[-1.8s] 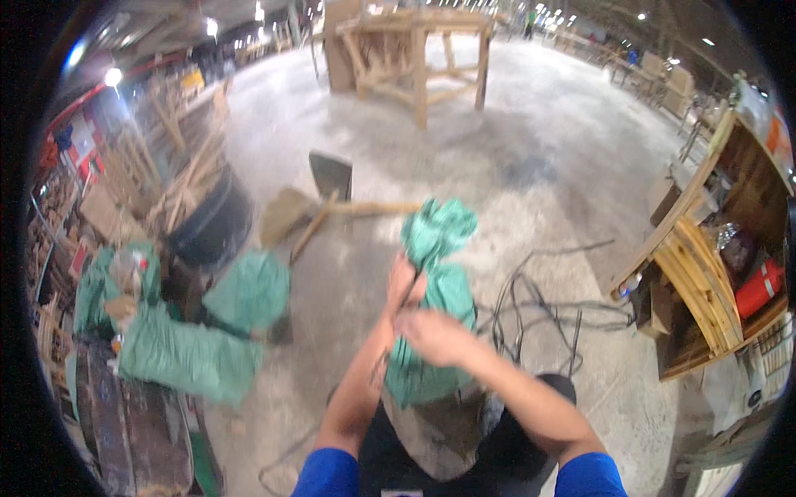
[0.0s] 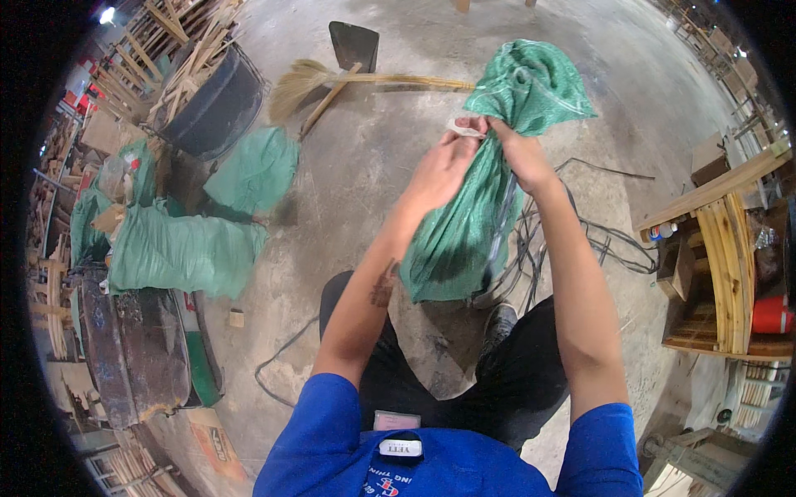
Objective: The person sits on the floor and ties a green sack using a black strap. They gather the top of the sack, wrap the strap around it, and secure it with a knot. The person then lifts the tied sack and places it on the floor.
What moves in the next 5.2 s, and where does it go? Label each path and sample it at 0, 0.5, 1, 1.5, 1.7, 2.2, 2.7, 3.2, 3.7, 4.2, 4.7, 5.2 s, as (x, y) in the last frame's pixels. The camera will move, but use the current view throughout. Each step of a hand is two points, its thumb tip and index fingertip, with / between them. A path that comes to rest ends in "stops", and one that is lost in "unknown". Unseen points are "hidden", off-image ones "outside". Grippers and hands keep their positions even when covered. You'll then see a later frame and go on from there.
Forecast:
green woven sack: (479, 205) (471, 205) (445, 212) (455, 211) (453, 213) (444, 209) (457, 216) (462, 225) (465, 229) (476, 235) (477, 225) (468, 212)
black strap: (507, 193) (449, 196) (504, 215) (521, 232) (501, 172) (497, 172) (495, 182) (494, 195) (494, 166) (508, 149) (509, 149) (453, 165)
left hand: (480, 149)/(472, 144) (435, 224)/(425, 226) (507, 181)/(514, 181) (508, 169)/(520, 165) (503, 145)/(515, 144) (503, 184)/(517, 197) (482, 143)/(490, 160) (493, 183)/(494, 171) (495, 177)/(497, 150) (502, 158)/(494, 148) (490, 140)/(497, 125) (419, 163)/(428, 158)
right hand: (490, 117)/(477, 126) (471, 115)/(468, 129) (451, 131)/(447, 143) (488, 159)/(481, 144) (492, 146)/(486, 145) (483, 133)/(483, 143) (475, 139)/(474, 148) (483, 147)/(485, 160) (510, 161)/(505, 145) (502, 136)/(504, 125) (507, 124)/(507, 125) (496, 142)/(492, 129)

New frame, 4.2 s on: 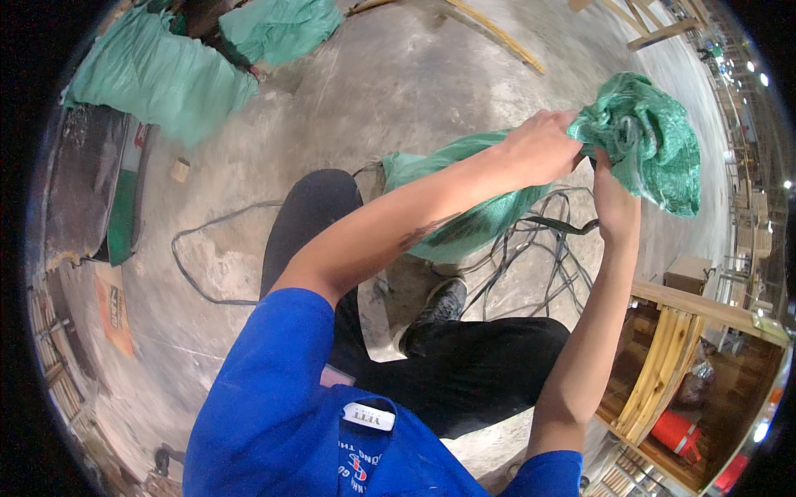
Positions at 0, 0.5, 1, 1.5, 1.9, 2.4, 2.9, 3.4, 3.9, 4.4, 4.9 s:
green woven sack: (504, 209) (508, 200) (507, 181) (484, 172) (455, 170) (467, 191) (476, 180) (484, 186) (516, 222) (502, 224) (497, 197)
black strap: (587, 154) (585, 154) (551, 133) (578, 256) (631, 188) (585, 144) (558, 134) (505, 135) (560, 91) (592, 92) (543, 113)
left hand: (577, 157)/(574, 143) (588, 137)/(597, 128) (517, 105)/(529, 107) (524, 241)/(553, 262) (591, 188)/(592, 169) (559, 144)/(553, 133) (495, 124)/(479, 119) (484, 102)/(501, 115) (496, 220)/(528, 186) (535, 175)/(538, 147) (533, 149)/(536, 137)
right hand: (596, 140)/(598, 132) (604, 134)/(600, 133) (577, 139)/(580, 125) (544, 117)/(547, 115) (515, 127)/(514, 106) (499, 145)/(492, 138) (535, 106)/(499, 141) (555, 105)/(518, 125) (554, 94)/(537, 112) (583, 93)/(545, 112) (569, 119)/(549, 101)

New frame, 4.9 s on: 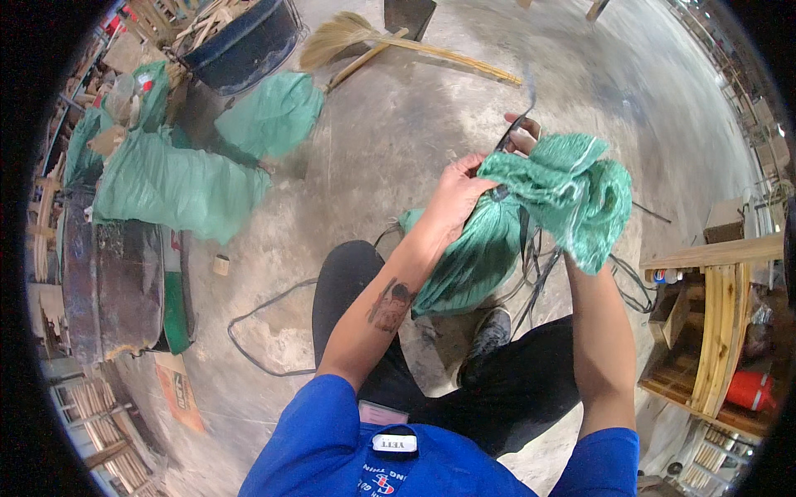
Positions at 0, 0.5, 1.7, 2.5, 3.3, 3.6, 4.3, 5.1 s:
green woven sack: (491, 230) (493, 222) (488, 224) (489, 210) (488, 215) (498, 222) (502, 233) (469, 223)
black strap: (507, 137) (496, 137) (462, 200) (459, 149) (494, 150) (523, 167) (537, 208) (521, 153)
left hand: (507, 175)/(508, 162) (513, 141)/(512, 142) (512, 182)/(517, 169) (500, 157)/(504, 123) (492, 157)/(499, 168) (519, 156)/(522, 164) (543, 165)/(525, 154) (524, 126)/(501, 144)
right hand: (530, 133)/(511, 122) (522, 146)/(519, 134) (492, 132)/(485, 128) (534, 109)/(512, 120) (515, 161)/(520, 135) (530, 166)/(539, 137) (536, 111)/(536, 107) (501, 182)/(506, 184)

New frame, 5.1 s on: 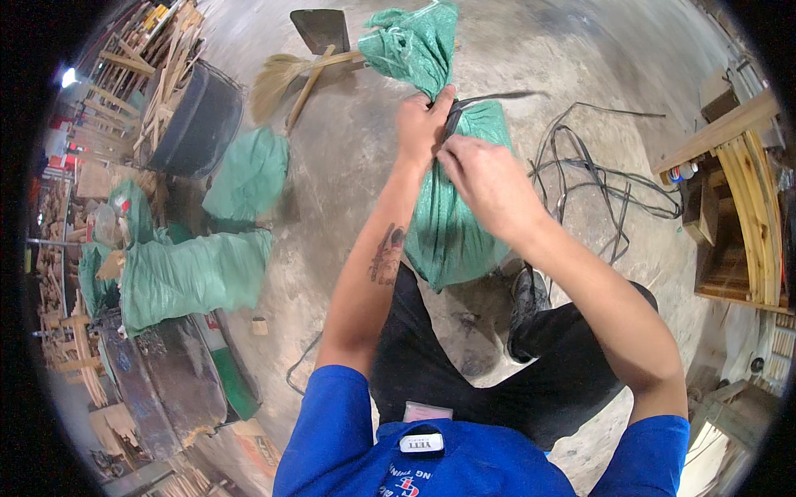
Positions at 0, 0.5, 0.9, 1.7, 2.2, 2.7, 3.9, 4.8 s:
green woven sack: (445, 205) (457, 230) (463, 204) (453, 196) (457, 205) (469, 212) (482, 212) (482, 203)
black strap: (453, 118) (479, 130) (443, 190) (446, 157) (456, 170) (471, 177) (464, 252) (444, 127)
left hand: (453, 88)/(443, 116) (480, 107)/(473, 120) (462, 125)/(453, 132) (437, 139)/(431, 155) (445, 144)/(458, 143) (457, 145)/(479, 182) (469, 151)/(473, 159) (481, 149)/(471, 151)
right hand: (444, 156)/(453, 155) (447, 181)/(440, 166) (479, 165)/(449, 143) (485, 142)/(489, 140) (465, 142)/(469, 149) (486, 152)/(478, 140) (437, 149)/(474, 146) (476, 119)/(455, 120)

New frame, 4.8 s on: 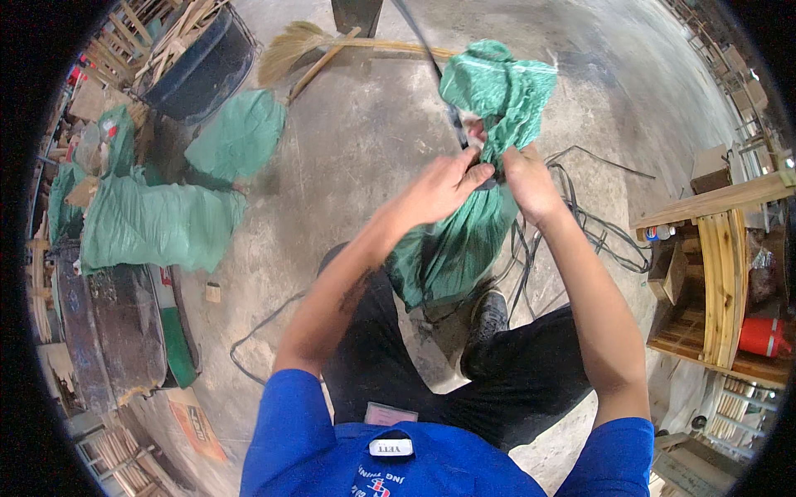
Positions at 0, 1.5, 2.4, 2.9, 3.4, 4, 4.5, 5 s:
green woven sack: (479, 217) (435, 230) (436, 239) (480, 221) (447, 222) (440, 227) (433, 237) (409, 197)
black strap: (463, 137) (414, 214) (523, 216) (555, 144) (526, 221) (319, 230) (416, 182) (437, 175)
left hand: (493, 166)/(480, 166) (343, 315)/(342, 316) (557, 183)/(562, 180) (577, 164)/(579, 157) (590, 258)/(587, 248) (435, 188)/(417, 193) (414, 185)/(404, 196) (452, 195)/(457, 196)
right hand: (497, 137)/(475, 133) (437, 137)/(434, 115) (486, 184)/(478, 183) (541, 194)/(540, 171) (493, 182)/(492, 186) (435, 162)/(436, 149) (422, 137)/(425, 129) (432, 131)/(442, 128)

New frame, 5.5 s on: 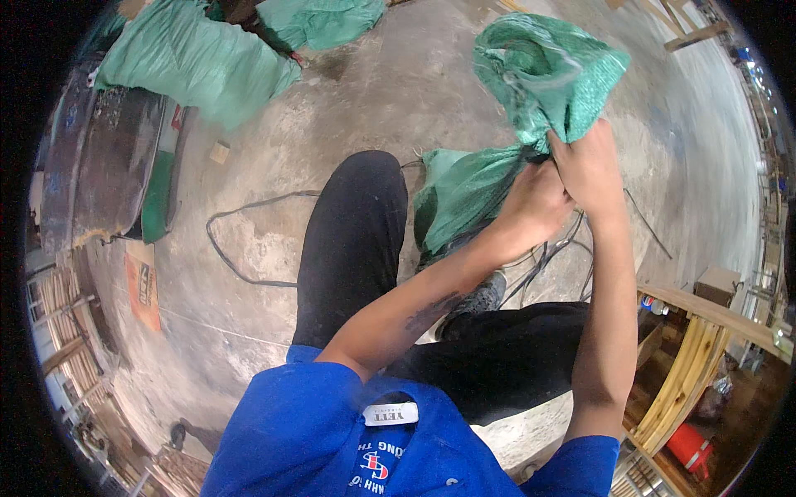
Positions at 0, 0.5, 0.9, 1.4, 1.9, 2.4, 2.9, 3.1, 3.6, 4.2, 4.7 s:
green woven sack: (485, 180) (506, 191) (499, 186) (490, 173) (493, 177) (502, 169) (502, 169) (496, 171) (495, 198) (504, 203) (496, 169)
black strap: (535, 159) (536, 156) (544, 151) (551, 167) (553, 152) (563, 144) (576, 139) (579, 140) (516, 149) (522, 149) (532, 160)
left hand: (575, 189)/(569, 185) (479, 142)/(478, 127) (513, 130)/(511, 120) (556, 223)/(541, 219) (594, 180)/(587, 172) (592, 139)/(594, 132) (585, 128)/(599, 119) (613, 169)/(614, 156) (497, 137)/(490, 120) (517, 167)/(497, 164) (543, 215)/(537, 214)
right hand: (551, 126)/(555, 116) (545, 121)/(536, 125) (558, 118)/(553, 127) (561, 104)/(556, 113) (566, 127)/(563, 102) (587, 145)/(578, 130) (597, 129)/(595, 113) (594, 126)/(591, 114) (556, 130)/(543, 137) (548, 117)/(539, 128) (544, 119)/(544, 99)

